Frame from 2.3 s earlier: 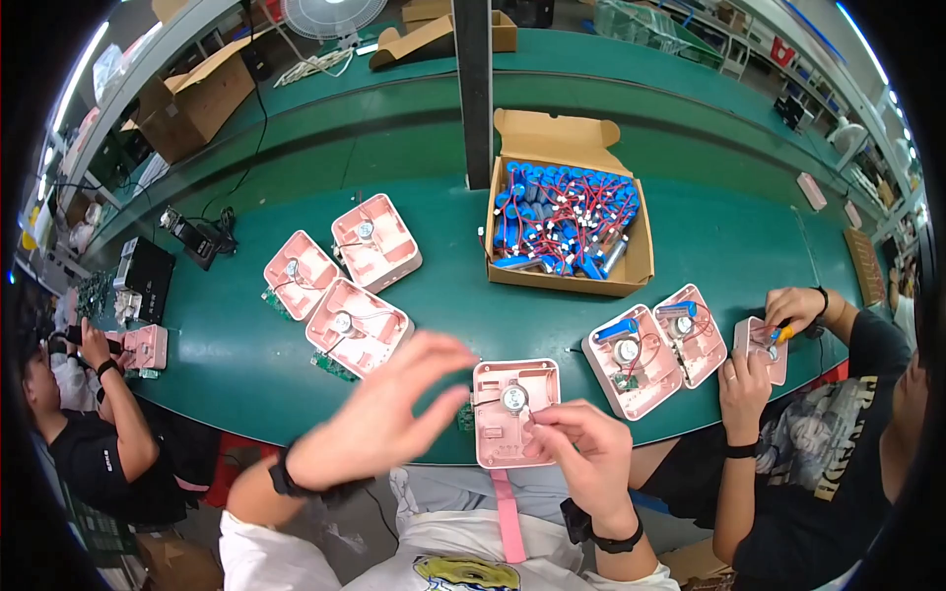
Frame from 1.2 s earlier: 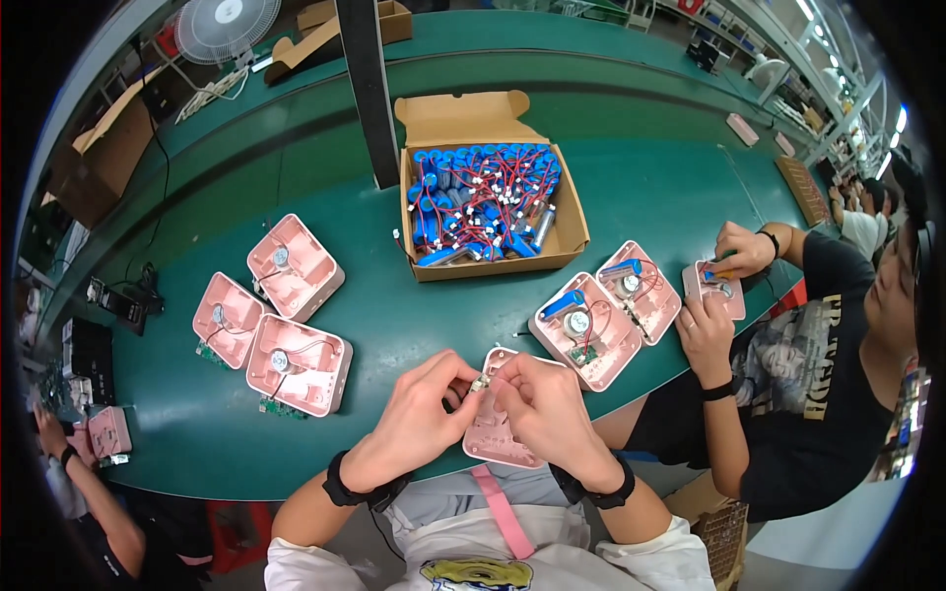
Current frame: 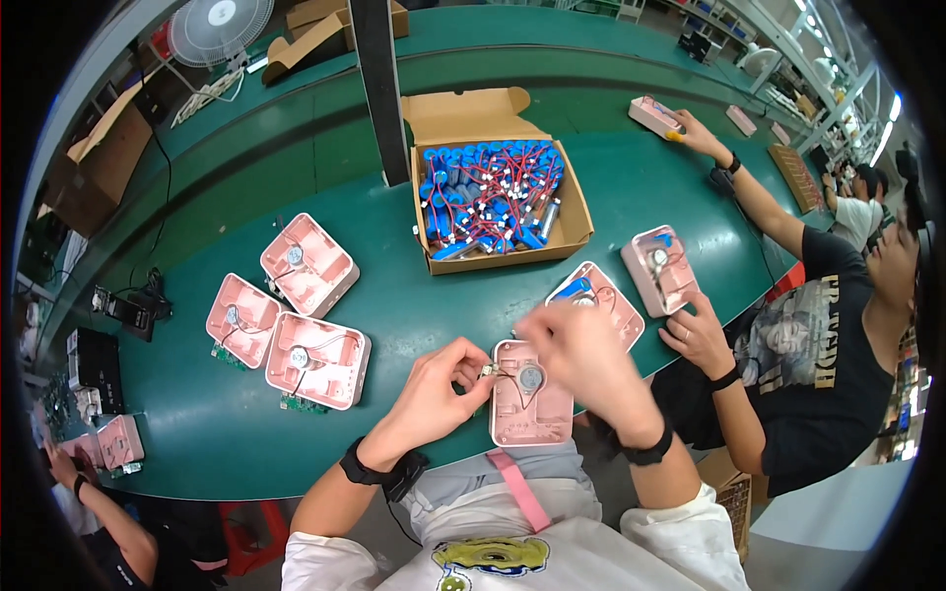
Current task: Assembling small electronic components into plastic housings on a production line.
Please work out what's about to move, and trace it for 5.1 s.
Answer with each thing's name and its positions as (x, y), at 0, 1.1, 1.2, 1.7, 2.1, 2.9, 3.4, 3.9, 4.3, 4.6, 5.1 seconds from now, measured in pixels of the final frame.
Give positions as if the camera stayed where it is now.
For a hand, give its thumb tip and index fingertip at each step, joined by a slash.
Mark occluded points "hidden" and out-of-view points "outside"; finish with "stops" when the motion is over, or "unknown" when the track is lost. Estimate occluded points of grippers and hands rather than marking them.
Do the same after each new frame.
pink plastic housing with speaker and circuit board: (531, 394) (535, 389) (536, 389) (530, 394) (525, 392) (523, 396) (523, 394) (541, 368) (589, 309) (602, 307) (602, 307)
pink plastic housing with speaker and circuit board: (309, 264) (309, 264) (309, 264) (309, 264) (309, 264) (309, 264) (309, 264) (309, 264) (309, 264) (307, 255) (347, 280)
blue cylindrical battery with wire lead: hidden (519, 364) (520, 367) (515, 359) (537, 350) (528, 380) (518, 385) (523, 365) (582, 302) stops
left hand: (492, 379)/(485, 365) (496, 383)/(486, 367) (496, 383)/(486, 367) (495, 381)/(487, 368) (497, 381)/(490, 367) (493, 383)/(490, 372) (489, 380)/(485, 371) (488, 404)/(490, 382) (310, 317)/(302, 309) (320, 295)/(311, 294) (348, 376)/(352, 371)
right hand: (528, 325)/(528, 319) (547, 303)/(545, 292) (549, 305)/(548, 295) (532, 374)/(535, 366) (517, 380)/(521, 372) (517, 382)/(520, 376) (510, 392)/(513, 367) (516, 414)/(514, 362) (577, 355)/(582, 305) (552, 398)/(566, 354) (564, 408)/(569, 380)

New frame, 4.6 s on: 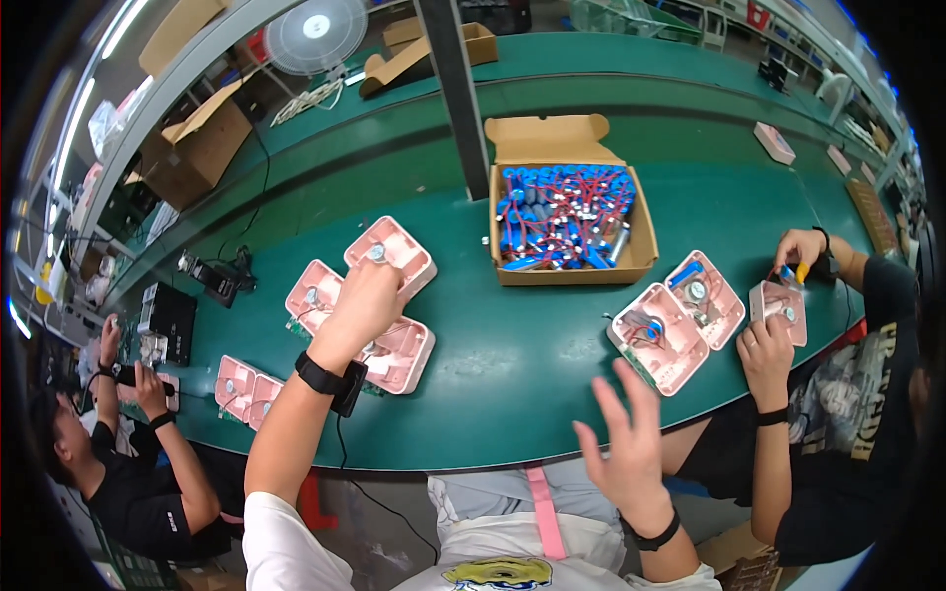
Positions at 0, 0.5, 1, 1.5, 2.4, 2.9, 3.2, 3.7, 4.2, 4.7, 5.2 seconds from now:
pink plastic housing with speaker and circuit board: (390, 256) (417, 275) (552, 415) (560, 413) (550, 417) (550, 419) (550, 419) (558, 412) stops
blue cylindrical battery with wire lead: hidden hidden hidden hidden hidden hidden hidden hidden hidden (551, 358) (567, 371)
left hand: (397, 293)/(389, 291) (405, 360)/(409, 356) (501, 483)/(509, 473) (490, 416)/(501, 389) (530, 381)/(529, 364) (534, 391)/(538, 371) (533, 393)/(541, 373) (528, 388)/(525, 369) (536, 386)/(529, 373) (536, 395)/(533, 376) (535, 400)/(535, 381)
right hand: (595, 421)/(612, 376) (605, 433)/(613, 404) (572, 380)/(584, 347) (598, 362)/(596, 343) (569, 378)/(576, 376) (560, 381)/(563, 381) (560, 383)/(561, 381) (580, 337)/(585, 323) (574, 232)/(582, 229) (599, 295)/(599, 288) (620, 330)/(614, 319)

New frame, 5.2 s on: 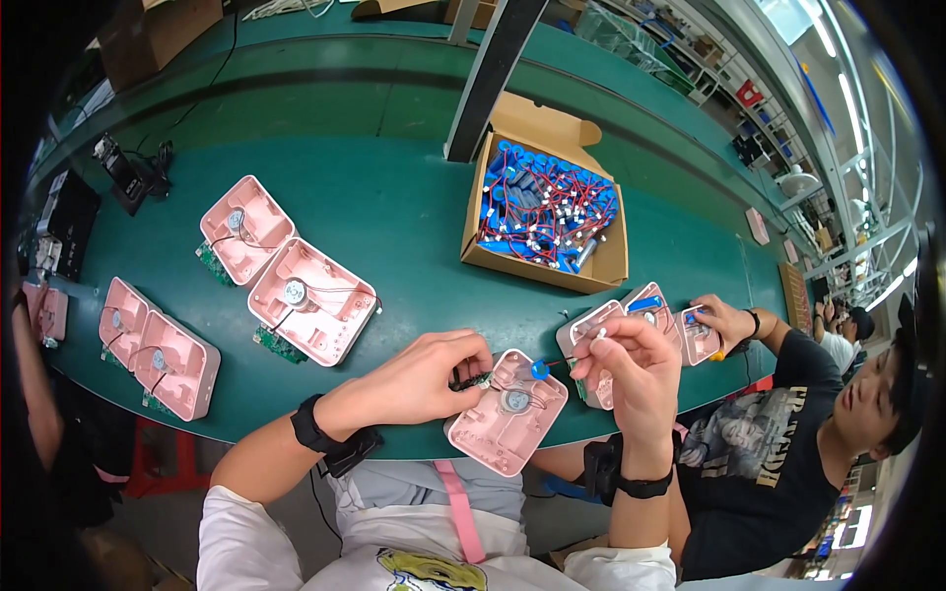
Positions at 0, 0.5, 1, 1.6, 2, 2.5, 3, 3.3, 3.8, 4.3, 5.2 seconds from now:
pink plastic housing with speaker and circuit board: (507, 412) (501, 418) (493, 415) (494, 415) (493, 416) (499, 408) (498, 409) (499, 407) (524, 406) (574, 359) (598, 338)
pink plastic housing with speaker and circuit board: (312, 301) (312, 301) (312, 301) (312, 301) (312, 301) (312, 301) (312, 301) (312, 301) (312, 301) (312, 301) (368, 341)
blue cylindrical battery with wire lead: (532, 371) (519, 370) (533, 373) (549, 375) (548, 374) (544, 370) (541, 370) (541, 369) (543, 371) (576, 321) (598, 306)
left hand: (478, 393)/(481, 372) (484, 384)/(476, 365) (486, 375)/(490, 364) (482, 380)/(489, 366) (483, 382)/(489, 368) (479, 378)/(484, 365) (476, 380)/(481, 370) (475, 383)/(479, 368) (472, 421)/(483, 403) (260, 290)/(252, 267) (151, 345)/(136, 319)
right hand: (597, 340)/(592, 328) (514, 391)/(513, 381) (508, 381)/(510, 378) (505, 380)/(507, 379) (505, 378)/(507, 377) (503, 377)/(505, 375) (502, 383)/(504, 379) (488, 396)/(495, 370) (469, 449)/(500, 396) (559, 412)/(568, 364) (381, 413)/(397, 366)

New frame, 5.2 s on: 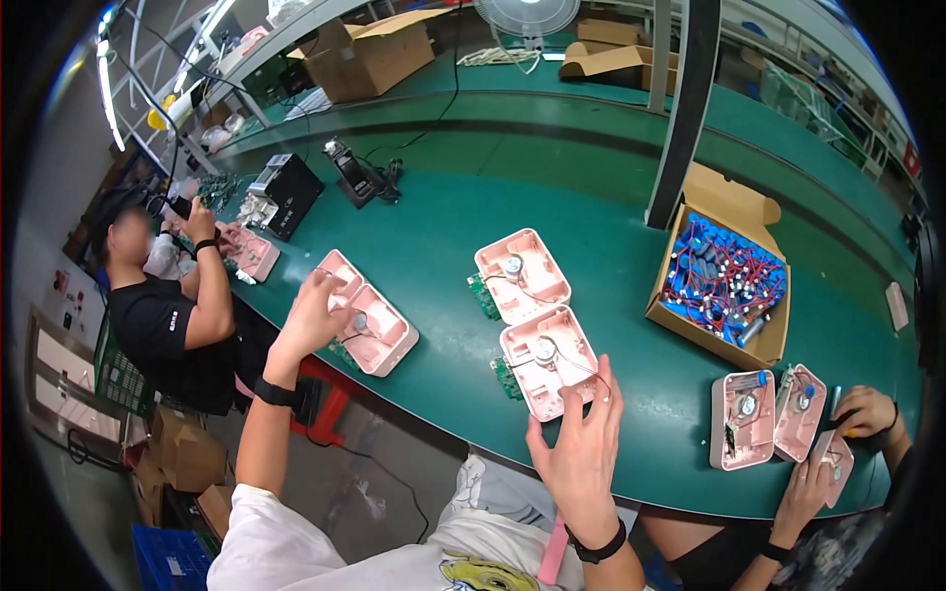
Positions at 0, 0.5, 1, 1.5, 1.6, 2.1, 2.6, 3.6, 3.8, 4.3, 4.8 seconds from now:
pink plastic housing with speaker and circuit board: (551, 362) (615, 412) (634, 424) (649, 453) (656, 456) (658, 457) (659, 453) (645, 457) (644, 457) (655, 459) (659, 459)
pair of pink plastic housings: (365, 316) (419, 308) (461, 296) stops
left hand: (356, 309)/(349, 286) (399, 319)/(405, 291) (453, 309)/(463, 281) (616, 419)/(622, 399) (632, 415)/(635, 399) (650, 417)/(649, 404) (648, 418)/(646, 406) stops
right hand: (539, 424)/(568, 387) (585, 471)/(632, 438) (619, 473)/(661, 439) (690, 453)/(699, 432) (703, 448)/(712, 426) (710, 446)/(715, 426) (713, 444)/(714, 439) (664, 429)/(665, 432) (664, 426)/(666, 429) (698, 420)/(704, 419) (722, 335)/(724, 320)

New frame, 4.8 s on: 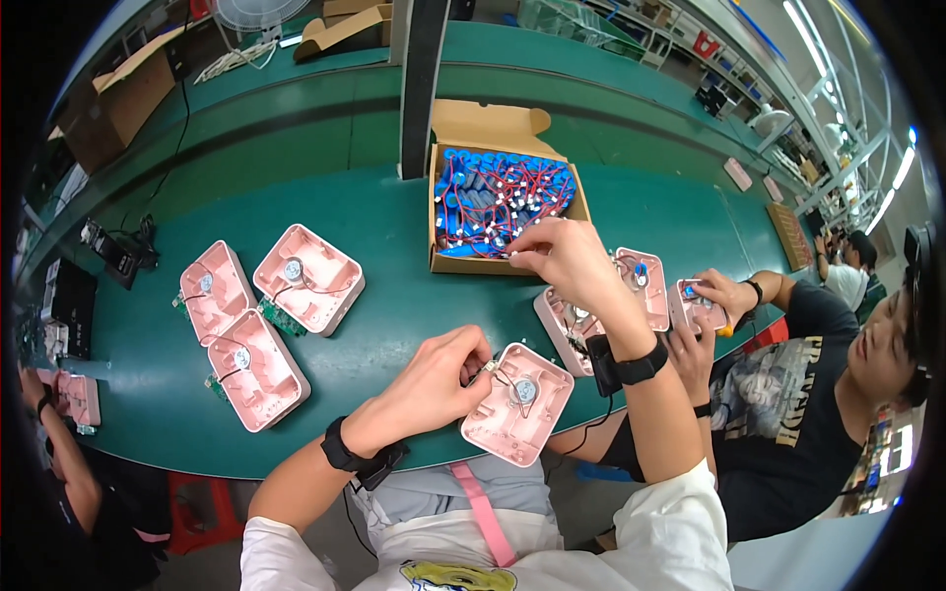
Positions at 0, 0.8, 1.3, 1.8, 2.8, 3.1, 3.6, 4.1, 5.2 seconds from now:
pink plastic housing with speaker and circuit board: (517, 403) (517, 403) (517, 405) (506, 406) (503, 407) (508, 396) (527, 372) (574, 328) (574, 329)
pink plastic housing with speaker and circuit board: (309, 278) (309, 278) (309, 278) (309, 278) (309, 278) (309, 278) (309, 278) (329, 289) (492, 393)
blue cylindrical battery with wire lead: hidden (522, 303) (536, 362) (527, 358) (518, 357) (522, 358) (504, 332) (553, 308) (558, 307)
left hand: (488, 376)/(480, 362) (486, 382)/(481, 366) (485, 383)/(483, 367) (488, 376)/(480, 365) (487, 381)/(488, 369) (486, 389)/(486, 369) (424, 353)/(421, 332) (344, 347)/(350, 332) (471, 369)/(466, 344)
right hand: (522, 257)/(518, 241) (582, 251)/(570, 239) (573, 341)/(562, 323) (514, 384)/(515, 376) (509, 376)/(511, 375) (494, 425)/(508, 374) (500, 429)/(497, 380) (567, 384)/(564, 349) (520, 401)/(512, 389)

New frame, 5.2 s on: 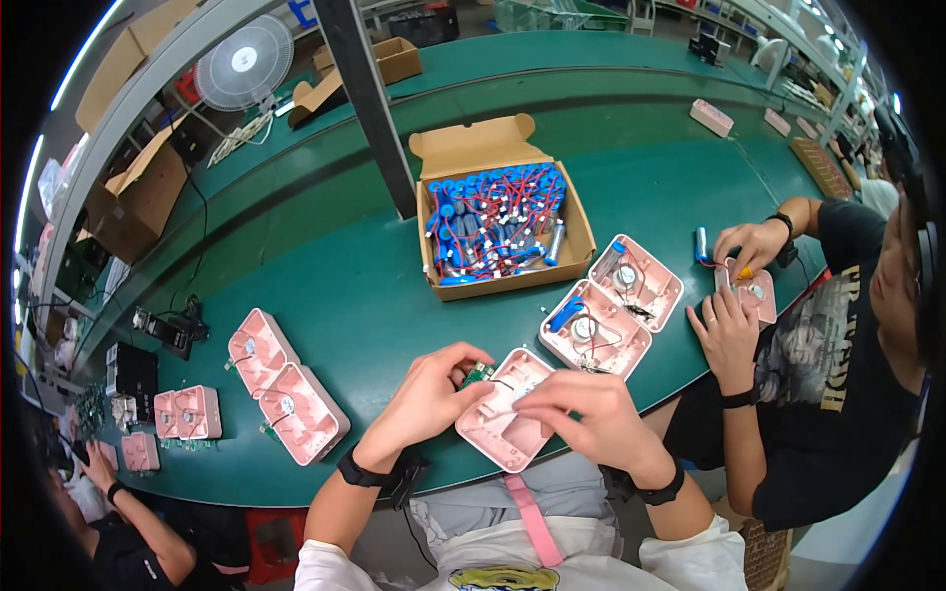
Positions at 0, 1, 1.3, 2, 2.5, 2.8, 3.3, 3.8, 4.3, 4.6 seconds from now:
blue cylindrical battery with wire lead: hidden hidden hidden hidden hidden hidden hidden hidden (484, 258) (479, 235)
right hand: (535, 414)/(523, 404) (561, 363)/(561, 354) (561, 366)/(562, 359) (507, 383)/(515, 383) (506, 383)/(512, 383) (510, 381)/(514, 379) (522, 289)/(527, 272) (500, 245)/(503, 243) (527, 207)/(520, 209) (544, 183)/(532, 185)

